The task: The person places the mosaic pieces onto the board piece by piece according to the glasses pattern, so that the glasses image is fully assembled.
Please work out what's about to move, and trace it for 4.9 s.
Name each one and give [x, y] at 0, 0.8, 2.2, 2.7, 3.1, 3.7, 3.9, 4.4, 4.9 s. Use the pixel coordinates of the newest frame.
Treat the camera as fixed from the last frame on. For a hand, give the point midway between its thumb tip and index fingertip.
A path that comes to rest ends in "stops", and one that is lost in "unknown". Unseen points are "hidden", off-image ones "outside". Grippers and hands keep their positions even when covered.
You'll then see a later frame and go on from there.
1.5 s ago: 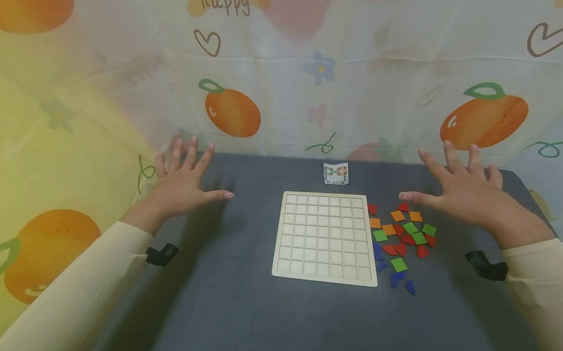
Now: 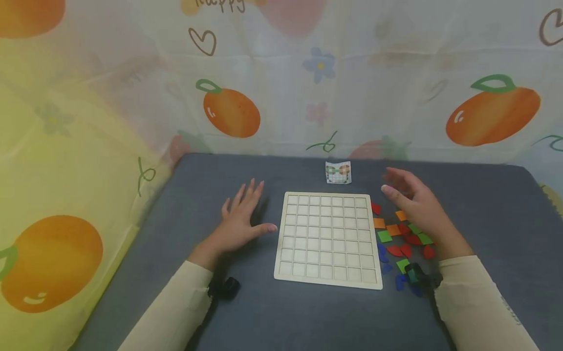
red quarter-circle tile: [376, 209] [376, 209] [364, 202] [310, 214] [295, 206] [291, 210] stops
left hand: [265, 202] [280, 226] [280, 234] unknown
right hand: [379, 180] [368, 207] [358, 201] [307, 212] [292, 202] [287, 205] [286, 205] [290, 189] [318, 183]

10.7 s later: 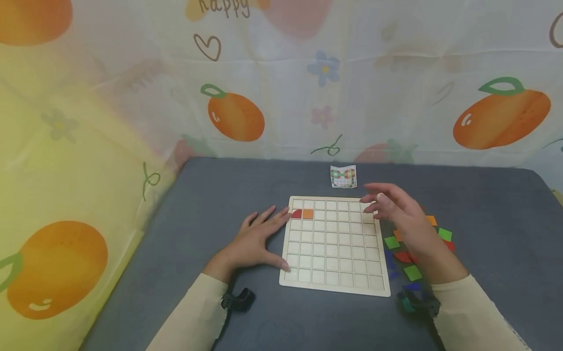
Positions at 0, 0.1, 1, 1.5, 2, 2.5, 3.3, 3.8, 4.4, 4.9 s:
red quarter-circle tile: [415, 209] [415, 209] [415, 209] [415, 209] [418, 212] [423, 211] [422, 209] [406, 208] [358, 217] [328, 210]
right hand: [362, 193] [372, 193] [421, 193] [410, 206] [410, 210] [411, 210] [413, 208] [397, 208] [353, 219] [324, 210]

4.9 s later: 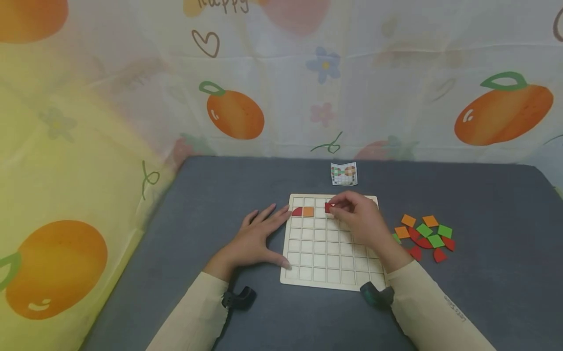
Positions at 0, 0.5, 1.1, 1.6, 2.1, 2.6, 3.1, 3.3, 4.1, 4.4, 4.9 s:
red quarter-circle tile: [329, 208] [321, 210] stops
orange square tile: [408, 220] [408, 220] [408, 220] [408, 220] [408, 220] [408, 220] hidden hidden hidden [409, 218] [411, 208]
right hand: [325, 207] [318, 208] [316, 206] [315, 206] [314, 205] [322, 195] [360, 198] [376, 199] [395, 210] [394, 213] [399, 204]

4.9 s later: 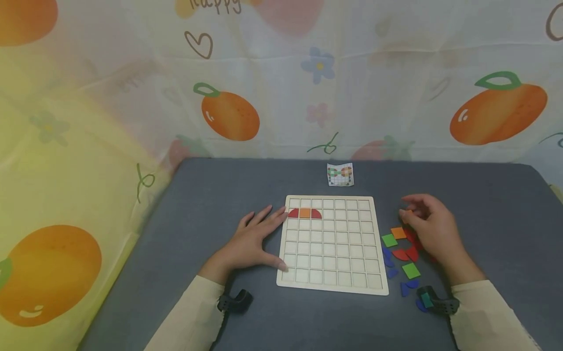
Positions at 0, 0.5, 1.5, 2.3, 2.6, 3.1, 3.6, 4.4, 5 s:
orange square tile: [407, 209] [394, 215] [337, 220] [295, 222] stops
right hand: [395, 205] [387, 206] [334, 217] [291, 218] [288, 217] [289, 215] [287, 216] [345, 204] [418, 195]

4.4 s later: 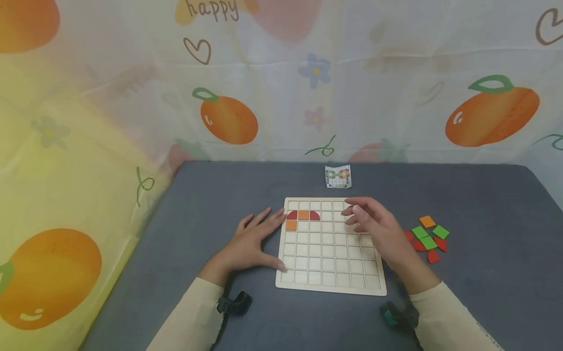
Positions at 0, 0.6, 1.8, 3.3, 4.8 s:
orange square tile: [427, 221] [427, 221] [432, 218] [346, 222] [314, 226]
right hand: [342, 206] [415, 196] [421, 210] [341, 219] [311, 218]

